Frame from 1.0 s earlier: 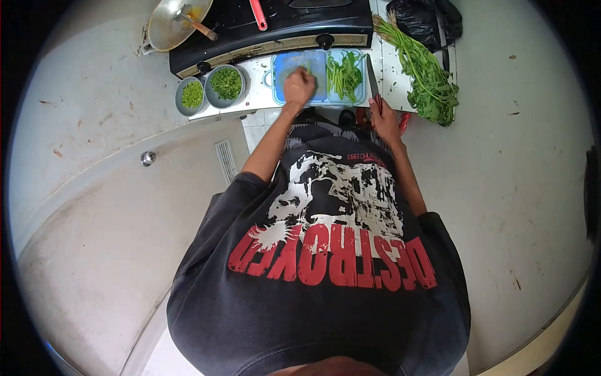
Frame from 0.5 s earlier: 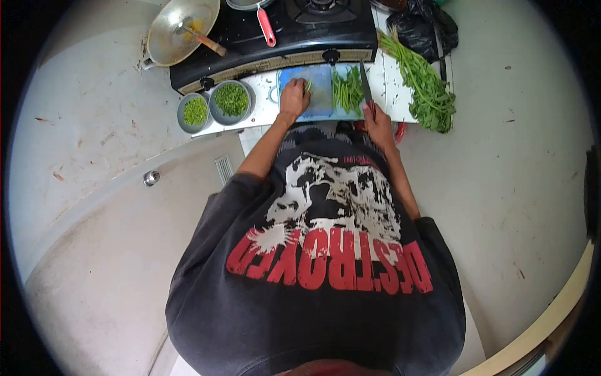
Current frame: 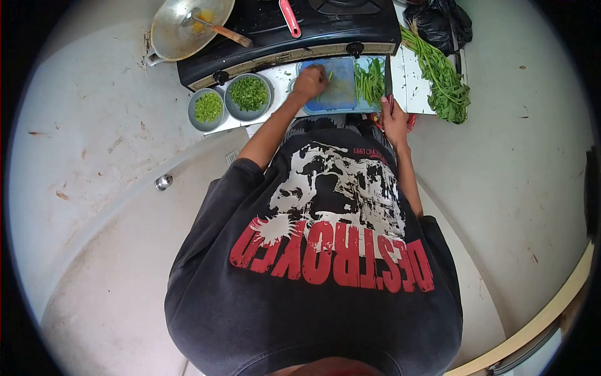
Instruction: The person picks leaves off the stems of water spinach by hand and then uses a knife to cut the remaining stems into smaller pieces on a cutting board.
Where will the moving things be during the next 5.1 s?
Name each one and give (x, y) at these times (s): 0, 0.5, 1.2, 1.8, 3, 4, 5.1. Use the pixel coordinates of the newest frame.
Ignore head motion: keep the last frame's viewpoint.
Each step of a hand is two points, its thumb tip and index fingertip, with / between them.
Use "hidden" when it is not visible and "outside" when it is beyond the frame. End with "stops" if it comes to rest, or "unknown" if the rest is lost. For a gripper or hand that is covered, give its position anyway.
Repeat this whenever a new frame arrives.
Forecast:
red-handled kitchen knife: (389, 86) (362, 97) (352, 97) (347, 99) (334, 90) stops
short green water spinach stems: (328, 76) (328, 78) (328, 76) (325, 80) (324, 86) stops
right hand: (383, 98)/(382, 110) (359, 112)/(364, 115) (355, 111)/(364, 112) (351, 116)/(359, 119) (341, 106)/(351, 108) stops

